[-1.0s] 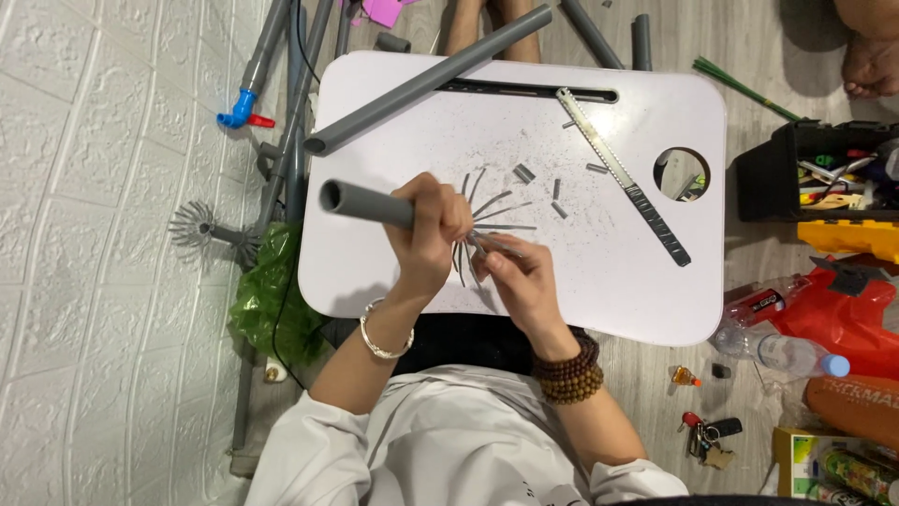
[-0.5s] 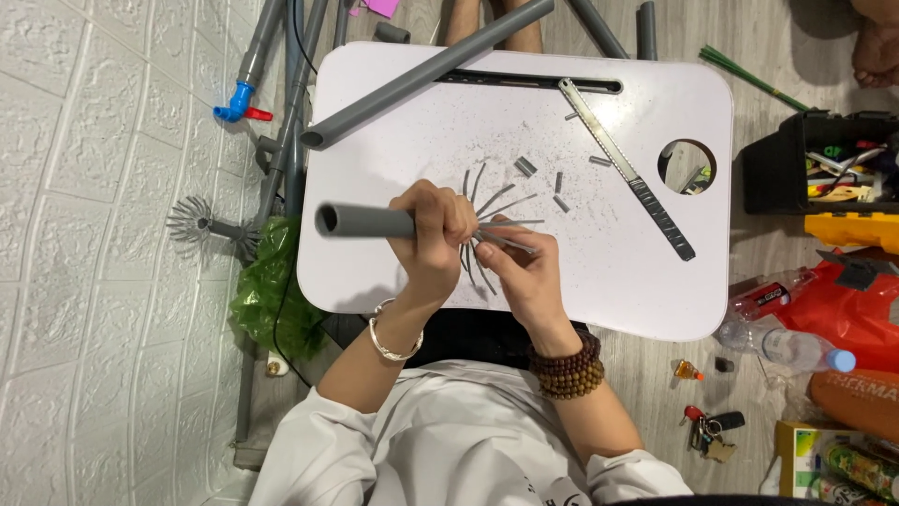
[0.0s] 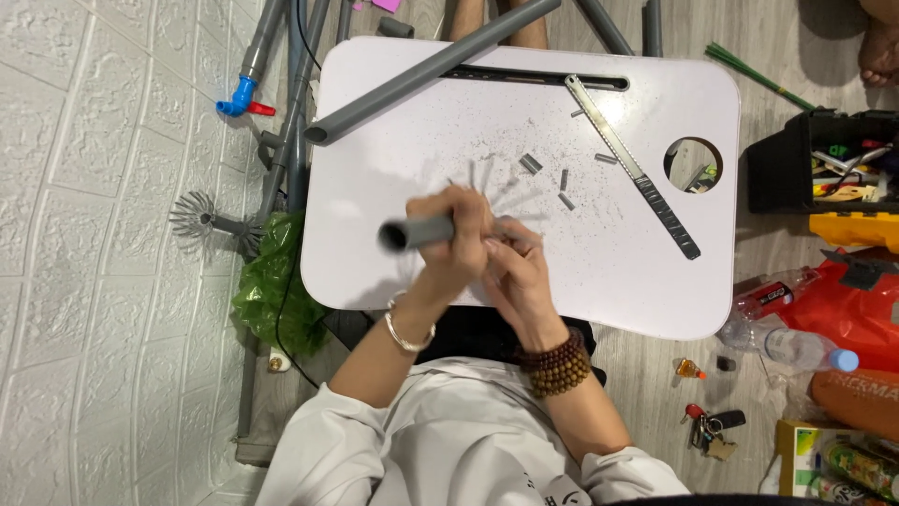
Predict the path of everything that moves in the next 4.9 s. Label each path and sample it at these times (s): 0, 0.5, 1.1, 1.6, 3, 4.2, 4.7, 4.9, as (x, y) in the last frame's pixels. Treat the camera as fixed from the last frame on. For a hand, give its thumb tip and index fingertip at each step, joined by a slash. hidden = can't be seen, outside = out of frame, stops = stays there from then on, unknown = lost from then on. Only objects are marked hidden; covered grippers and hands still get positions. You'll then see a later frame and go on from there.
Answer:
gray PVC pipe with splayed cut strips: (438, 229) (449, 162) (451, 155) (451, 156) (524, 158) (543, 198) (541, 193) (540, 190)
left hand: (469, 191)/(473, 222) (479, 150)/(466, 183) (475, 170)/(466, 181) (471, 170)/(469, 166) (534, 213)/(482, 124) (540, 239)/(527, 162) (538, 226)/(527, 159) (533, 222)/(523, 166)
right hand: (493, 246)/(486, 229) (484, 192)/(496, 138) (419, 120)/(441, 164) (427, 130)/(442, 168) (574, 92)/(569, 152) (573, 144)/(563, 192) (532, 152)/(542, 183) (538, 136)/(544, 166)

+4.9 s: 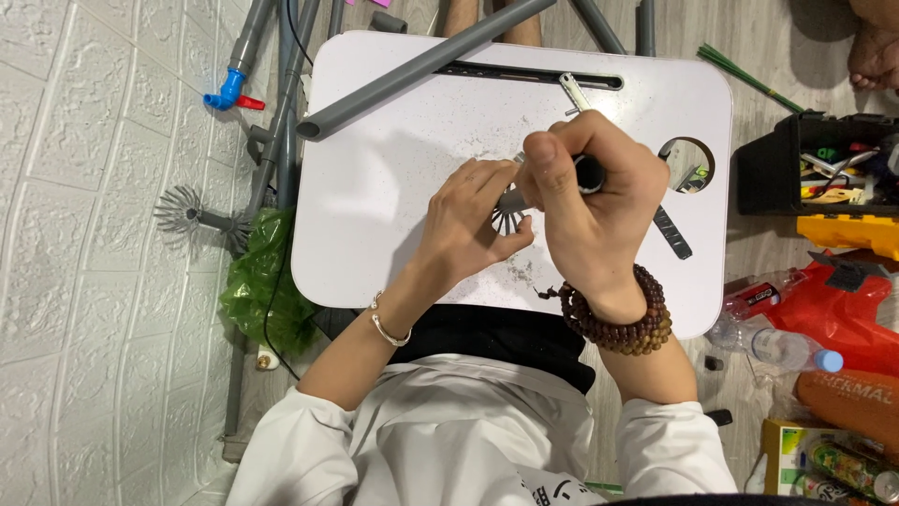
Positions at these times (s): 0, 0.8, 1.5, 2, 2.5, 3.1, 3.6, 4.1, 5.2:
gray PVC pipe with splayed cut strips: (537, 193) (566, 218) (509, 130) (493, 138) (494, 156) (488, 151) (488, 153) (487, 155) (496, 160)
left hand: (528, 225)/(520, 169) (532, 308)/(566, 239) (524, 206)/(535, 202) (514, 214)/(532, 212) (517, 229)/(530, 229) (509, 223)/(523, 226) (512, 224)/(525, 224) (520, 228)/(524, 225) (523, 231)/(523, 232)
right hand: (537, 138)/(542, 169) (624, 129)/(580, 160) (639, 181)/(652, 134) (561, 235)/(589, 240) (566, 239)/(589, 251) (556, 244)/(584, 245) (563, 245)/(600, 230) (550, 258)/(572, 245) (564, 263)/(575, 250)

